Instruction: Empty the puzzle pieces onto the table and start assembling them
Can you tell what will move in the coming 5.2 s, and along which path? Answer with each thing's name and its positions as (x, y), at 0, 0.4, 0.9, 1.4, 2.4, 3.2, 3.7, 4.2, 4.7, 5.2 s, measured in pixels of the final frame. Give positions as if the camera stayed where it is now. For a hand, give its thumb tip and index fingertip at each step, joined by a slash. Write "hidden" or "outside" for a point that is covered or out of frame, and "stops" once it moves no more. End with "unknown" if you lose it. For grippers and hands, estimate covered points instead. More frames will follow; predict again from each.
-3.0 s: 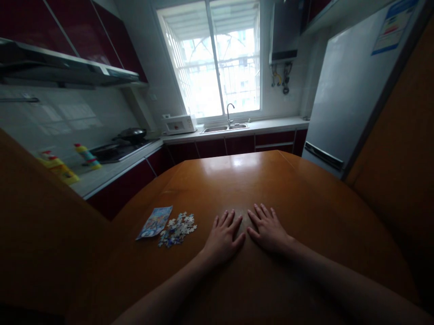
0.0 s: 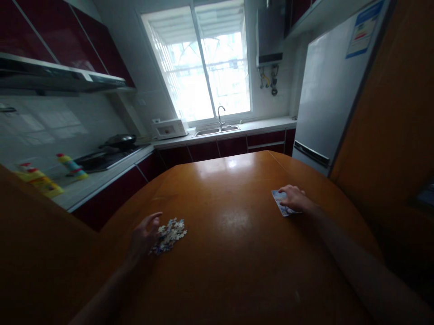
pile of jigsaw puzzle pieces: (169, 235) (181, 229) (247, 237) (237, 248) (238, 250) stops
right hand: (281, 202)/(279, 193) (266, 196)/(264, 196) (257, 216)/(253, 219) (255, 228)/(253, 232) (264, 227)/(262, 231) (270, 245)/(271, 249) (258, 239)/(258, 243) (264, 237)/(264, 241) (251, 237)/(254, 240) (256, 218)/(259, 223)

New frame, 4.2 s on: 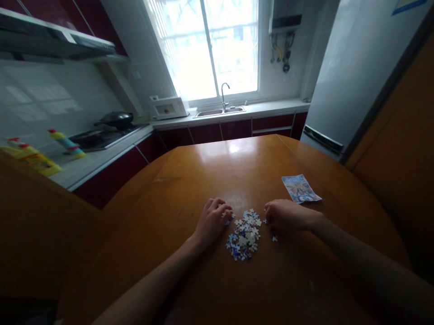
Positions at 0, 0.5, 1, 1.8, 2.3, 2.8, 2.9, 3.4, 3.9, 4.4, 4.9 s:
left hand: (230, 213)/(231, 213) (237, 221)/(235, 223) (237, 222)/(239, 222) (235, 219)/(236, 220) (231, 213)/(233, 214) (232, 220)/(239, 214) (233, 220)/(239, 211) (237, 226)/(243, 220) (235, 224)/(241, 219) (239, 232)/(242, 230) (225, 229)/(227, 229)
right hand: (273, 224)/(273, 227) (259, 223)/(262, 226) (264, 204)/(267, 209) (254, 208)/(256, 214) (255, 212)/(253, 215) (254, 206)/(254, 211) (254, 202)/(255, 207) (253, 207)/(248, 210) (254, 211)/(246, 213) (255, 234)/(254, 231) (269, 222)/(269, 227)

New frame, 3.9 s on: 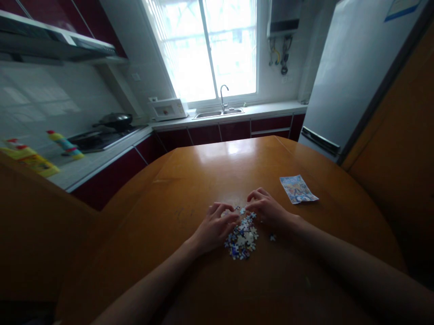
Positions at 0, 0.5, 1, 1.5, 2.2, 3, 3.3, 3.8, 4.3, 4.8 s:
left hand: (234, 224)/(240, 219) (238, 232)/(241, 230) (224, 229)/(226, 229) (230, 236)/(237, 232) (226, 226)/(228, 225) (235, 239)/(243, 228) (231, 229)/(236, 224) (236, 243)/(244, 231) (236, 238)/(242, 228) (236, 245)/(246, 234)
right hand: (253, 211)/(245, 214) (254, 233)/(252, 231) (267, 221)/(267, 227) (266, 223)/(263, 226) (254, 226)/(259, 231) (258, 222)/(259, 226) (259, 220)/(259, 223) (255, 220)/(256, 225) (260, 224)/(259, 228) (261, 221)/(257, 228)

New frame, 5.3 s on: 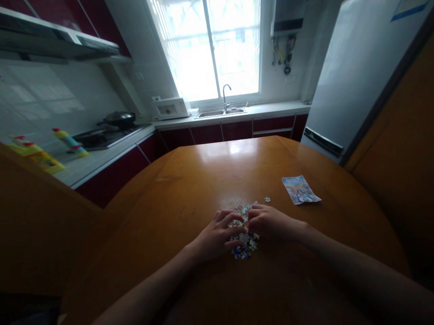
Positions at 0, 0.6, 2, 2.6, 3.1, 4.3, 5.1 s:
left hand: (242, 244)/(247, 232) (237, 232)/(237, 234) (215, 224)/(215, 227) (216, 230)/(213, 230) (207, 227)/(201, 226) (237, 239)/(243, 230) (239, 247)/(238, 242)
right hand: (251, 229)/(249, 233) (279, 215)/(283, 219) (259, 218)/(263, 225) (260, 218)/(263, 225) (255, 229)/(257, 231) (269, 246)/(270, 251) (260, 227)/(261, 231)

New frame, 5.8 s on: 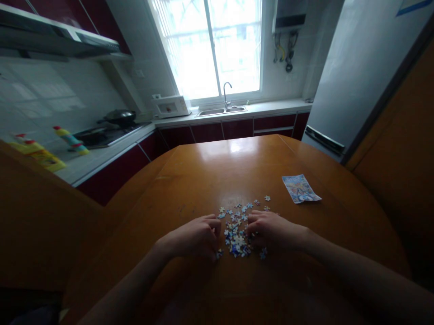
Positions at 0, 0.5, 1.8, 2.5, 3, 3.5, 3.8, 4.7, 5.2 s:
left hand: (219, 260)/(217, 257) (237, 243)/(240, 242) (234, 234)/(233, 238) (224, 238)/(226, 239) (226, 241)/(230, 240) (221, 235)/(223, 236) (222, 230)/(227, 231) (232, 262)/(233, 259) (239, 257)/(241, 254)

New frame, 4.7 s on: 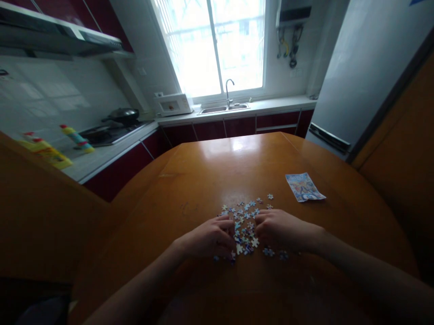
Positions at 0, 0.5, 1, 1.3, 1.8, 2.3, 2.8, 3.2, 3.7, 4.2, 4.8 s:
pile of jigsaw puzzle pieces: (245, 230) (246, 230) (246, 230) (245, 228) (246, 232) (245, 233) (252, 227) (253, 229) (248, 230) (244, 231) (252, 238)
left hand: (235, 259)/(236, 256) (241, 254)/(243, 251) (243, 257)/(242, 248) (246, 254)/(246, 249) (244, 245)/(242, 243) (236, 229)/(240, 228) (249, 266)/(262, 245) (242, 244)/(254, 231) (223, 221)/(232, 214) (220, 225)/(219, 204) (252, 258)/(247, 223)

